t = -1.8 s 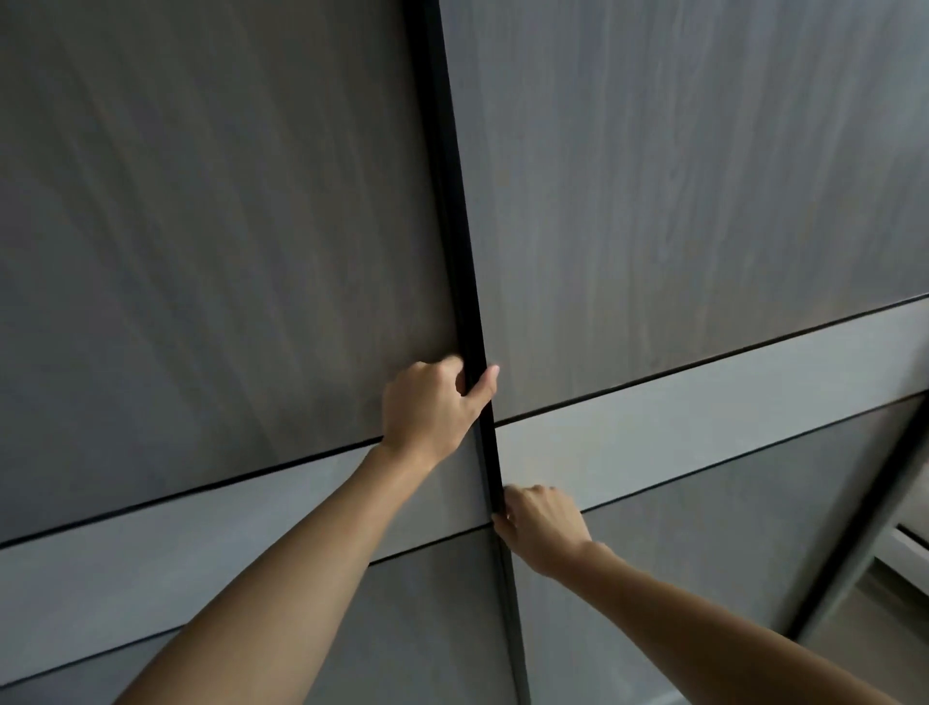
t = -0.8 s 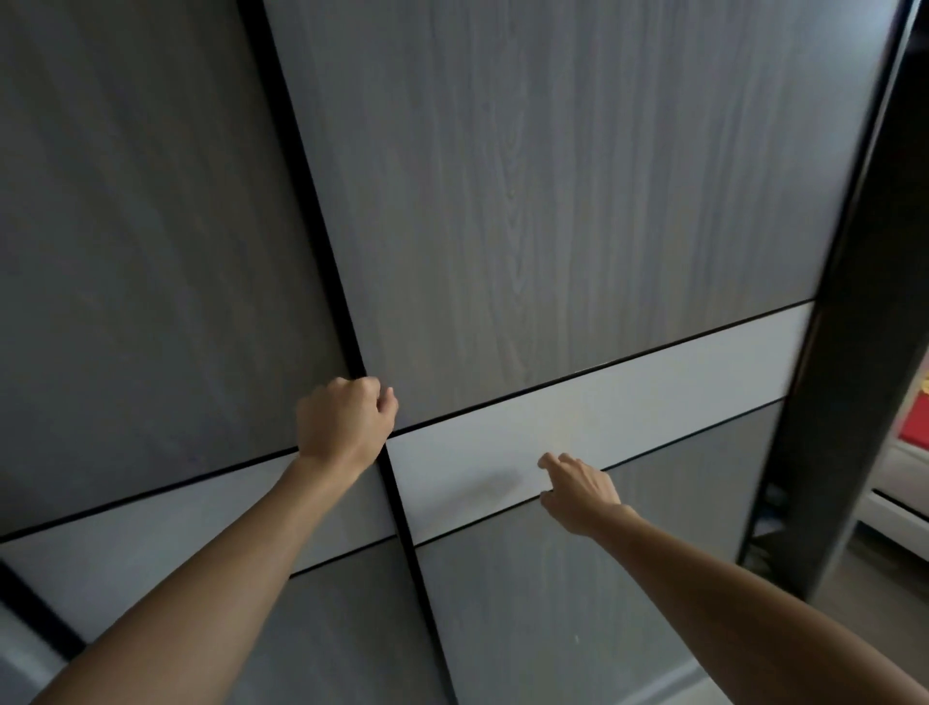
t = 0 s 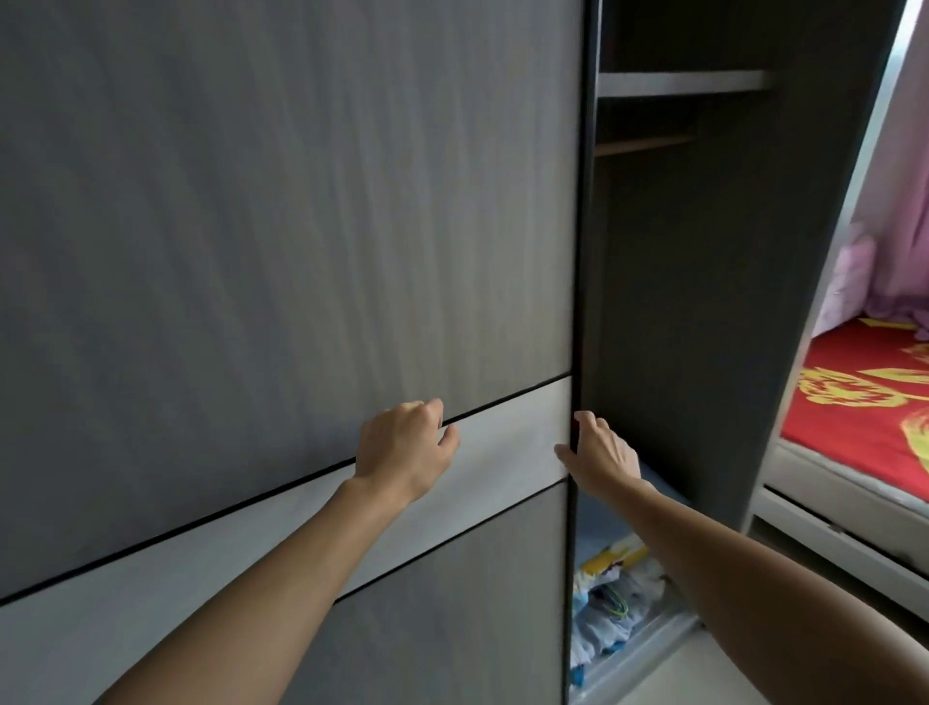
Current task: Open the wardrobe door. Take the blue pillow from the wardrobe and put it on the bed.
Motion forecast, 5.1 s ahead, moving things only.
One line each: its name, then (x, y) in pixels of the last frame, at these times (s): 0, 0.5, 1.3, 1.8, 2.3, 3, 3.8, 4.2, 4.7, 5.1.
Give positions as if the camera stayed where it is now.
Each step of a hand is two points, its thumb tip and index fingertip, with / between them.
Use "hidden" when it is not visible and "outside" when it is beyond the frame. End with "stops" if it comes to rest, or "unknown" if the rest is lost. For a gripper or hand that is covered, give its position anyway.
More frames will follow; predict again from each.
gray sliding wardrobe door with white stripe: (319, 349) (326, 358) (405, 343) (405, 343) hidden hidden hidden hidden hidden hidden
blue pillow: (617, 512) (617, 512) (617, 512) (617, 512) (617, 512) (559, 489) (575, 468) (601, 486) (677, 475) (801, 462)
left hand: (453, 419)/(430, 431) (507, 385)/(481, 399) (593, 362)/(573, 372) (579, 458)/(572, 462) (540, 490)/(532, 493) (540, 512)/(519, 500) (552, 479)/(531, 467) (572, 497)/(573, 492) (618, 476)/(627, 466) (750, 439)/(768, 430)
right hand: (560, 444)/(581, 415) (494, 489)/(511, 478) (571, 507)/(569, 485) (659, 476)/(653, 466) (602, 465)/(601, 461) (537, 469)/(537, 453) (578, 450)/(583, 449) (628, 487)/(615, 473) (698, 458)/(683, 447) (863, 448)/(864, 445)

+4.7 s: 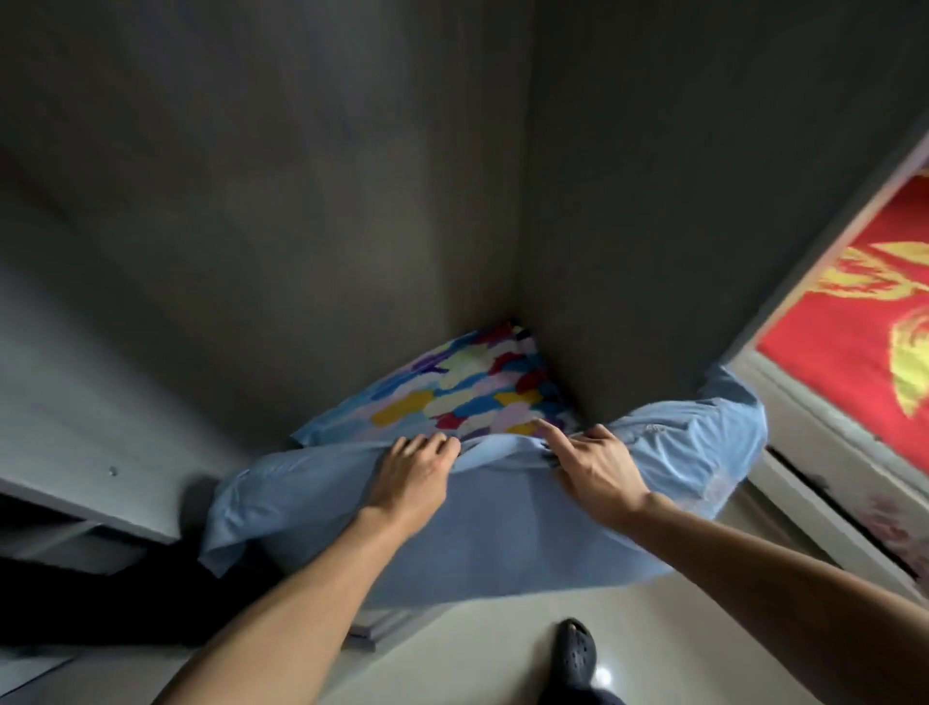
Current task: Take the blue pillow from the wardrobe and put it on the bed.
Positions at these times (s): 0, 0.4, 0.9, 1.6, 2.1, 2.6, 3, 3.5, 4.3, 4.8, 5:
blue pillow: (501, 516) (661, 533) outside outside outside outside (884, 248) (851, 263) (903, 229) (902, 248) (912, 229)
left hand: (425, 483)/(441, 471) (644, 462)/(679, 458) outside outside outside outside (899, 204)/(883, 193) (861, 210)/(845, 199) (908, 166)/(887, 169) (862, 217)/(830, 217) (879, 198)/(848, 203)
right hand: (561, 462)/(546, 437) (836, 496)/(841, 494) outside outside outside outside (911, 251)/outside (924, 278)/outside outside outside outside

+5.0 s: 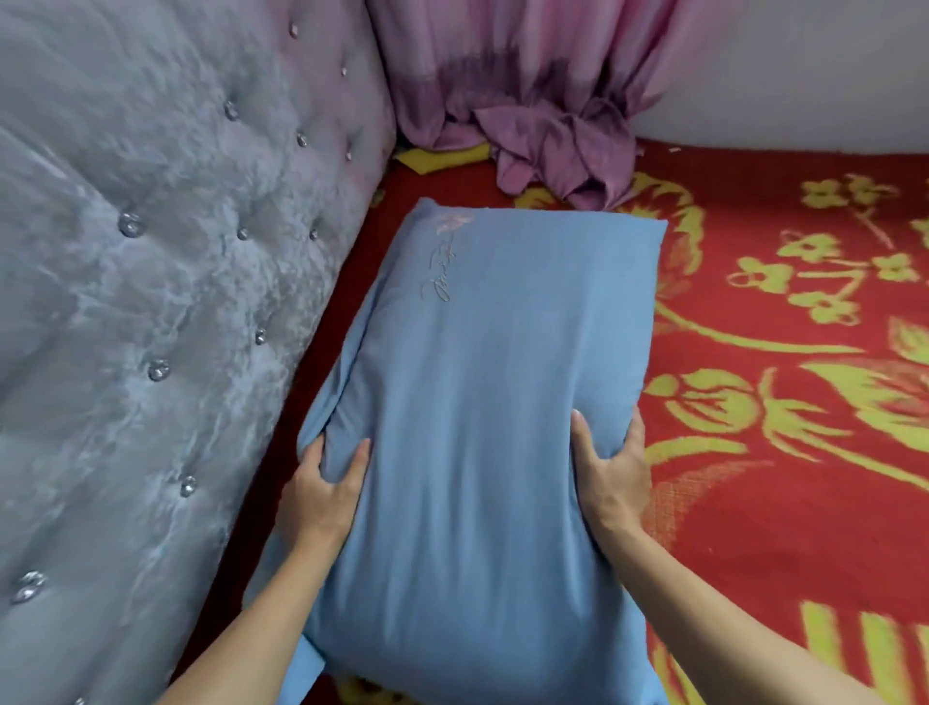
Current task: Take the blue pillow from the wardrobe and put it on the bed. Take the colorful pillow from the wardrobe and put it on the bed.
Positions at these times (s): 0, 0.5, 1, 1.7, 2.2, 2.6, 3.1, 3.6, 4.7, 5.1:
blue pillow: (479, 436) (458, 313) (456, 319) (455, 300) stops
left hand: (364, 441)/(333, 432) (349, 269)/(324, 265) (366, 365)/(347, 336) outside outside unknown
right hand: (575, 414)/(625, 395) (536, 262)/(583, 239) (497, 349)/(518, 314) (443, 689)/(468, 685) outside unknown

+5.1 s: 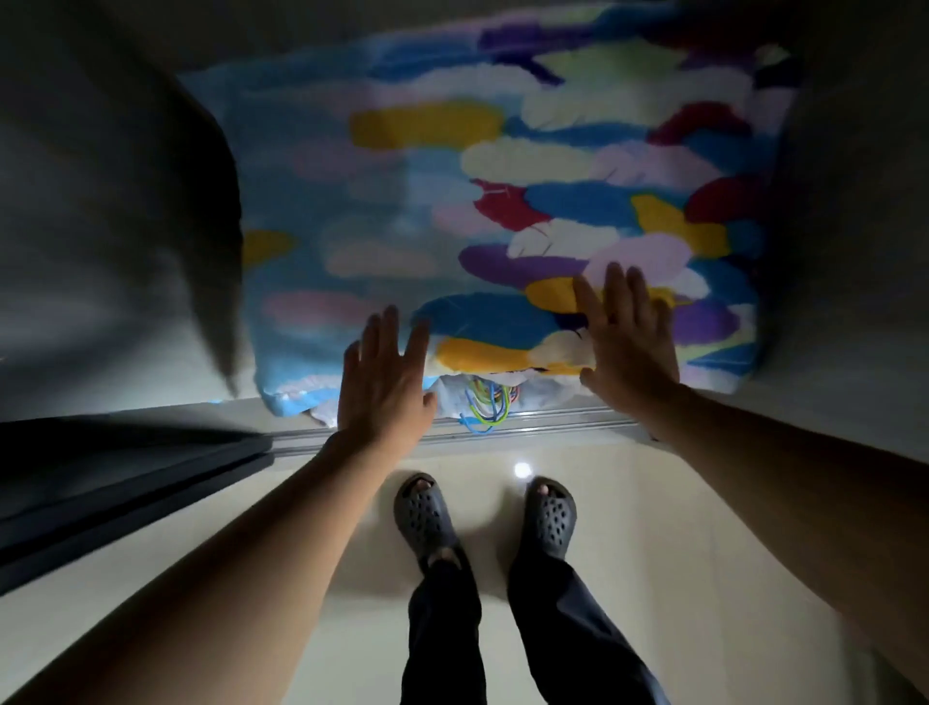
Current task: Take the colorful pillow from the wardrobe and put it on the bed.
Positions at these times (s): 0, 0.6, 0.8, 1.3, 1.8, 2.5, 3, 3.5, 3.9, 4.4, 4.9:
colorful feather-patterned pillow: (501, 218) (524, 197) (524, 111) (585, 294) hidden hidden hidden hidden hidden outside outside
left hand: (432, 389)/(417, 314) (457, 308)/(446, 192) (406, 190)/(393, 83) unknown
right hand: (587, 381)/(588, 284) (643, 241)/(634, 154) (701, 29)/outside outside unknown

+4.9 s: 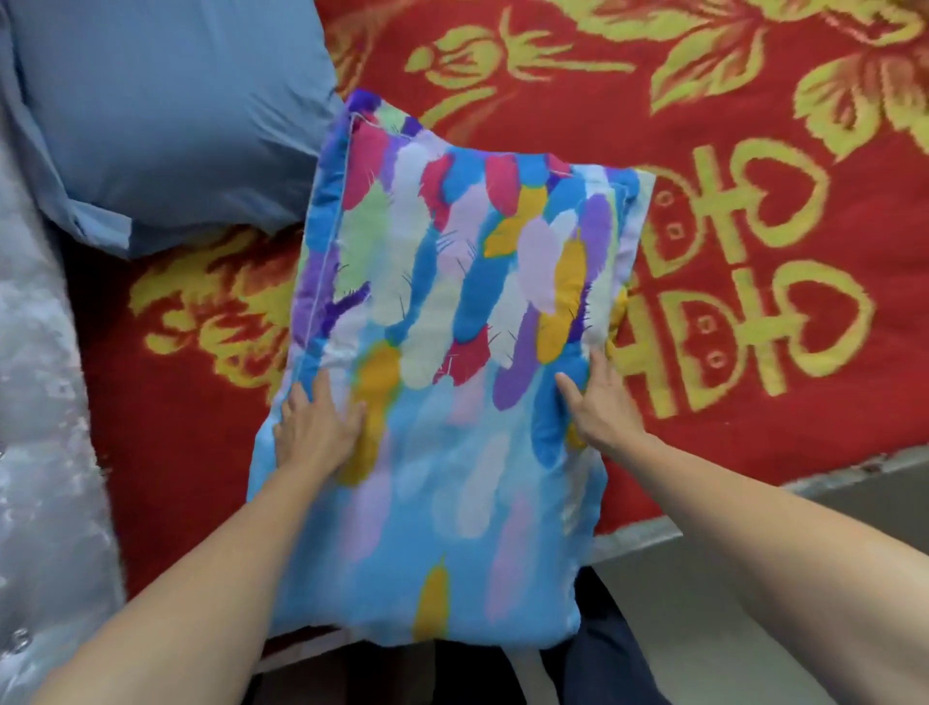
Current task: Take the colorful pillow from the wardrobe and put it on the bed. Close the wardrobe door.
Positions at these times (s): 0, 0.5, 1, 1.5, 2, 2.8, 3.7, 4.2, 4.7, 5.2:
colorful feather-patterned pillow: (450, 385) (424, 412) (236, 432) (257, 397) (285, 415) stops
left hand: (361, 401)/(320, 373) (330, 399)/(270, 371) (90, 474)/(10, 468) (211, 482)/(153, 456) (201, 603)/(203, 580) outside unknown
right hand: (560, 375)/(595, 345) (531, 366)/(594, 338) (349, 346)/(409, 285) (337, 424)/(338, 372) (337, 476)/(352, 441) outside unknown

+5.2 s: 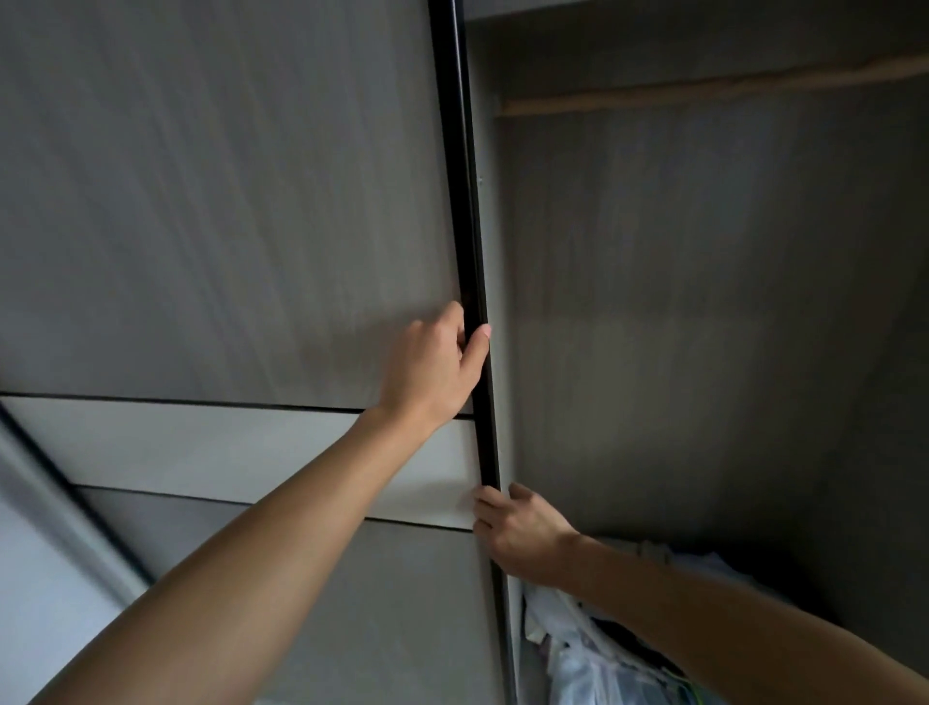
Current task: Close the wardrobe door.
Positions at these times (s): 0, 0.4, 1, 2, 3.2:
gray sliding wardrobe door with white stripe: (247, 327) (301, 318) (527, 309) (830, 263) outside
left hand: (486, 323)/(460, 346) (553, 326)/(525, 344) (841, 341)/(817, 340) outside outside
right hand: (506, 554)/(503, 544) (553, 557)/(552, 554) (763, 581)/(754, 569) outside outside

